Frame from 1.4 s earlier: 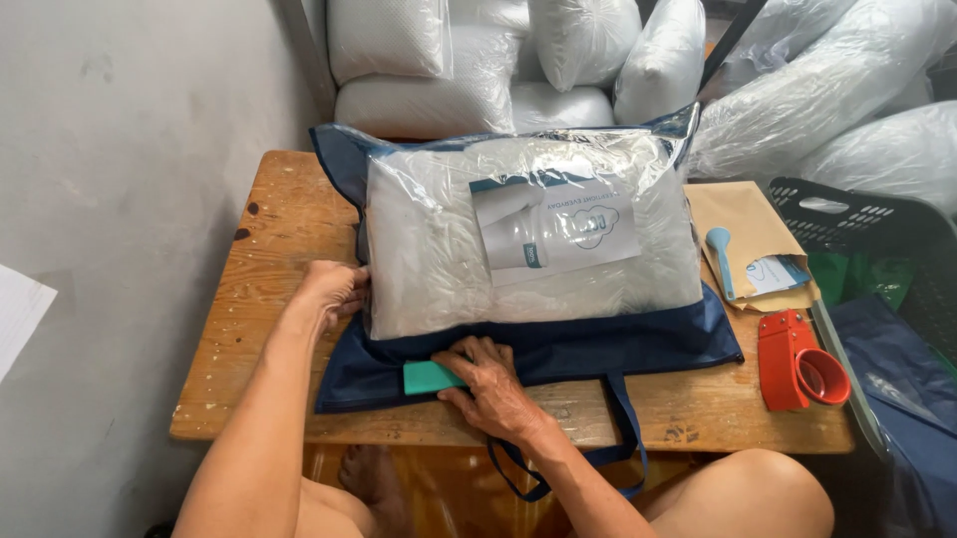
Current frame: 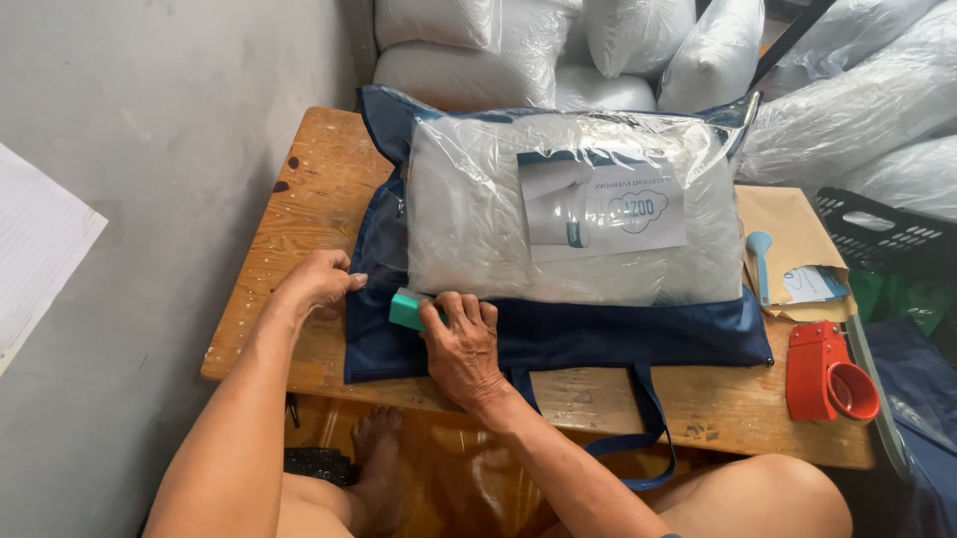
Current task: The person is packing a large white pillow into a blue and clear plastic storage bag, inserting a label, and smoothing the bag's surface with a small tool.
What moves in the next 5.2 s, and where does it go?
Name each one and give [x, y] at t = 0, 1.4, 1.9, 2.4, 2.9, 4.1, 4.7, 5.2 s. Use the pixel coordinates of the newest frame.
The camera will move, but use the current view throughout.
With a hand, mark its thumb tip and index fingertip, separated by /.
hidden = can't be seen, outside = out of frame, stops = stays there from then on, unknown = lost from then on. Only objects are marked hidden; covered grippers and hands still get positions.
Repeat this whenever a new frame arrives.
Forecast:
teal hand brush: [417, 311] [334, 321] [353, 294] [382, 312] [412, 332] [481, 388] [506, 373] [565, 311]
left hand: [360, 278]/[354, 277] [482, 281]/[503, 211] [481, 282]/[501, 206] [483, 280]/[501, 205] [483, 268]/[502, 203] [478, 271]/[499, 205] [469, 268]/[495, 210] [604, 246]/[598, 176]
right hand: [419, 323]/[421, 303] [347, 345]/[366, 335] [364, 318]/[377, 308] [340, 440]/[341, 417] [413, 354]/[417, 315] [499, 404]/[487, 364] [516, 401]/[510, 368] [577, 316]/[572, 303]

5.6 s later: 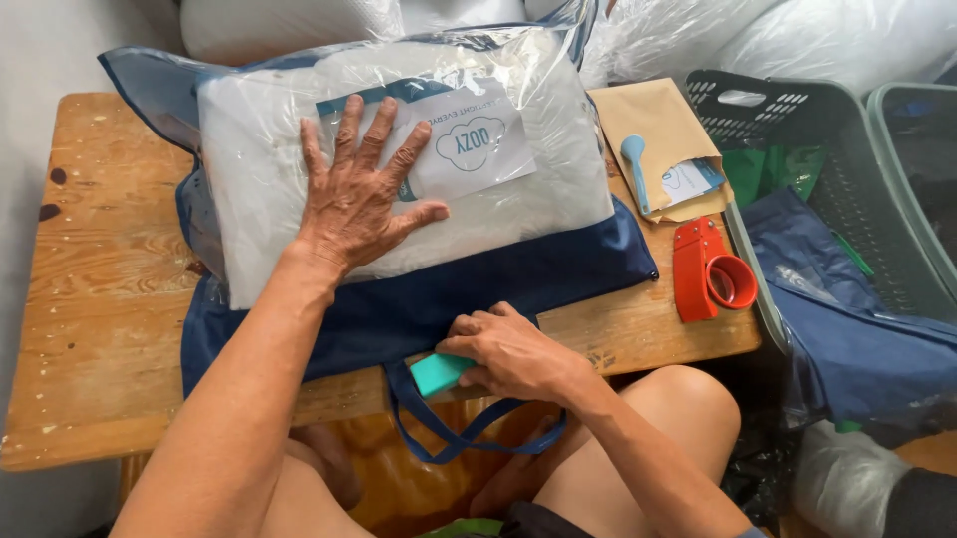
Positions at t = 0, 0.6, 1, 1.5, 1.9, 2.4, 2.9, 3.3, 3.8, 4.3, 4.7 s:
teal hand brush: [443, 371] [463, 293] [497, 260] [515, 340] [527, 267] [592, 242] [611, 262] [589, 207] [635, 253] [661, 296] [622, 288]
left hand: [447, 213]/[427, 128] [446, 215]/[425, 130] [446, 215]/[426, 129] [444, 218]/[425, 133] [441, 218]/[424, 132] [438, 221]/[416, 131] [438, 217]/[416, 130] [436, 218]/[422, 126] [439, 219]/[420, 132] [428, 229]/[418, 137] [433, 227]/[427, 137]
right hand: [468, 381]/[444, 350] [485, 306]/[464, 279] [512, 279]/[500, 252] [538, 346]/[515, 317] [547, 271]/[532, 253] [572, 247]/[621, 223] [616, 257]/[633, 256] [592, 216]/[598, 188] [618, 268]/[641, 231] [646, 315]/[689, 266] [611, 297]/[636, 272]

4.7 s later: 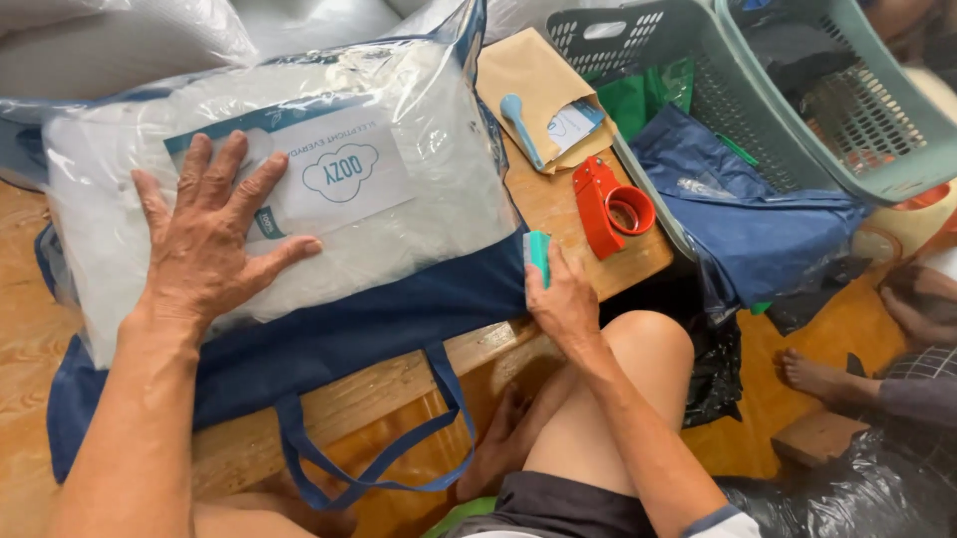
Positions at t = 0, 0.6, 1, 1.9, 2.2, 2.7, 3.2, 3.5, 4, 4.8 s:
teal hand brush: [537, 259] [322, 286] [470, 183] [416, 133] [231, 280] [425, 102] [411, 95] [311, 148] [342, 91] [157, 325]
blue and clear bag with white pillow: [287, 235] [290, 250] [306, 244] [335, 237] [331, 236] [332, 254] [329, 241] [334, 243] [334, 243] [378, 221]
left hand: [318, 255]/[284, 164] [148, 255]/[87, 250] [179, 273]/[132, 272] [169, 301]/[119, 330] [211, 370]/[126, 329] [232, 392]/[111, 333] [342, 302]/[285, 221] [349, 308]/[293, 229] [353, 312]/[247, 226] [140, 281]/[150, 298]
right hand: [528, 271]/[547, 240] [324, 311]/[303, 267] [467, 199]/[483, 148] [411, 168]/[416, 119] [246, 306]/[214, 261] [421, 116]/[431, 80] [414, 118]/[412, 72] [319, 178]/[304, 117] [343, 116]/[346, 75] [183, 351]/[125, 330]

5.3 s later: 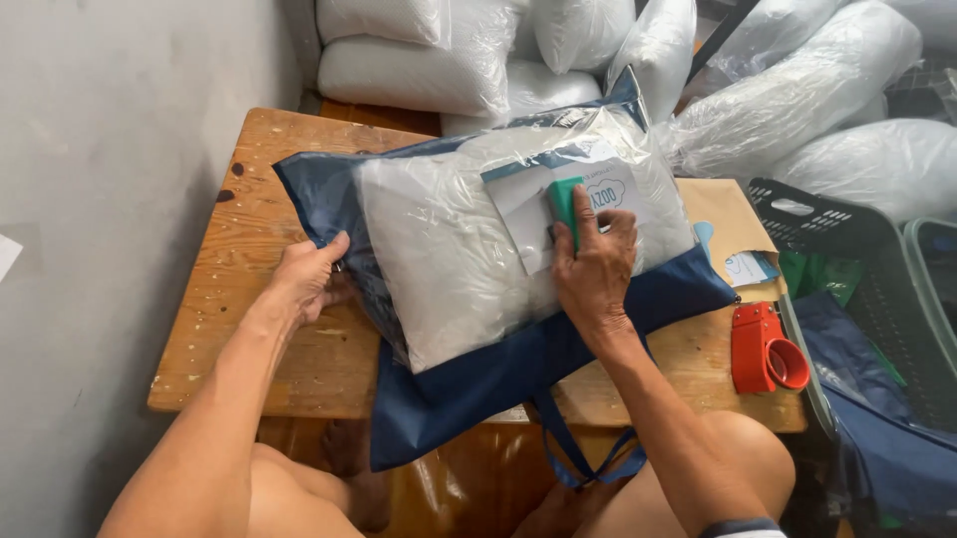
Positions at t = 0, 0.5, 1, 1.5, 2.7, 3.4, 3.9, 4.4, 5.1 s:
teal hand brush: [568, 208] [417, 175] [514, 126] [332, 194] [495, 192] [531, 146] [550, 105] [570, 101] [597, 95]
left hand: [346, 234]/[341, 245] [347, 244]/[346, 248] [348, 259]/[344, 264] [342, 260]/[336, 260] [521, 288]/[465, 219] [561, 296]/[531, 211] [559, 313]/[535, 219] [559, 317]/[537, 221] [559, 326]/[542, 230]
right hand: [545, 232]/[554, 192] [411, 204]/[404, 171] [517, 144]/[524, 137] [357, 206]/[343, 183] [506, 210]/[493, 175] [537, 164]/[531, 126] [541, 118]/[540, 105] [517, 129]/[526, 139] [589, 105]/[594, 93]

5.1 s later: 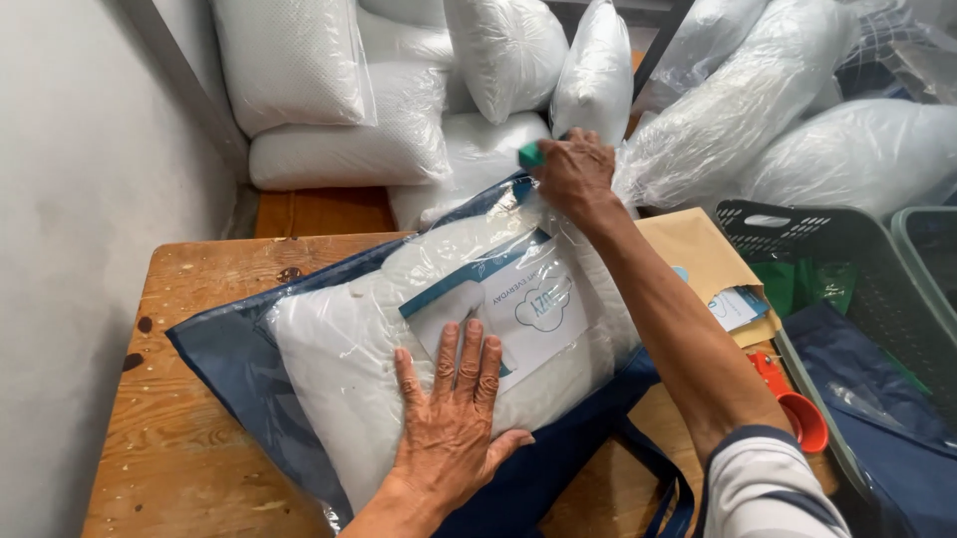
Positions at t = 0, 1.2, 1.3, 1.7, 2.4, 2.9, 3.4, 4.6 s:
teal hand brush: [532, 155] [612, 219] [546, 267] [601, 219] [374, 354] [324, 314] [231, 409] [402, 414]
left hand: [533, 438]/[491, 342] [528, 436]/[486, 340] [526, 436]/[484, 339] [528, 439]/[483, 342] outside/[545, 453] outside/[559, 504] outside/[555, 481] [348, 420]/[343, 308]
right hand: [526, 168]/[529, 152] [605, 243]/[611, 211] [566, 287]/[566, 243] [598, 237]/[606, 212] [399, 362]/[382, 324] [321, 312]/[340, 300] [250, 389]/[273, 378] [411, 427]/[399, 393]

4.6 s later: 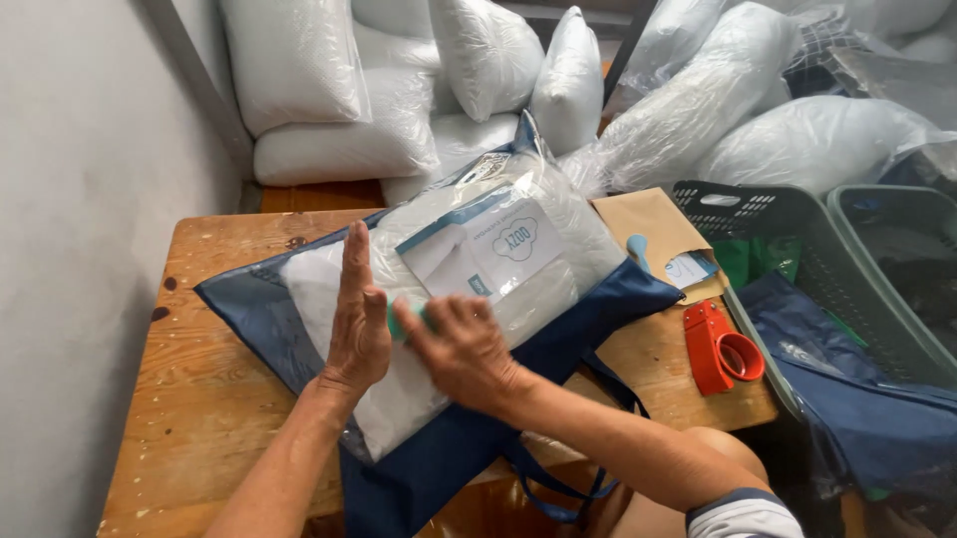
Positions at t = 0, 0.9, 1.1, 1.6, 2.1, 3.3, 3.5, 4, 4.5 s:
teal hand brush: [408, 318] [617, 224] [513, 318] [480, 321] [386, 374] [483, 181] [397, 237] [352, 240] [416, 216]
left hand: [368, 291]/[362, 226] [445, 316]/[437, 269] [442, 314]/[434, 268] [435, 289]/[440, 264] [386, 255]/[435, 267] [460, 331]/[397, 253] [460, 332]/[393, 254] [459, 334]/[412, 262] [457, 338]/[409, 261]
right hand: [416, 330]/[406, 301] [606, 241]/[624, 224] [524, 328]/[539, 287] [481, 355]/[491, 314] [404, 393]/[390, 362] [483, 205]/[480, 180] [420, 244]/[398, 212] [374, 241]/[361, 229] [429, 228]/[421, 212]

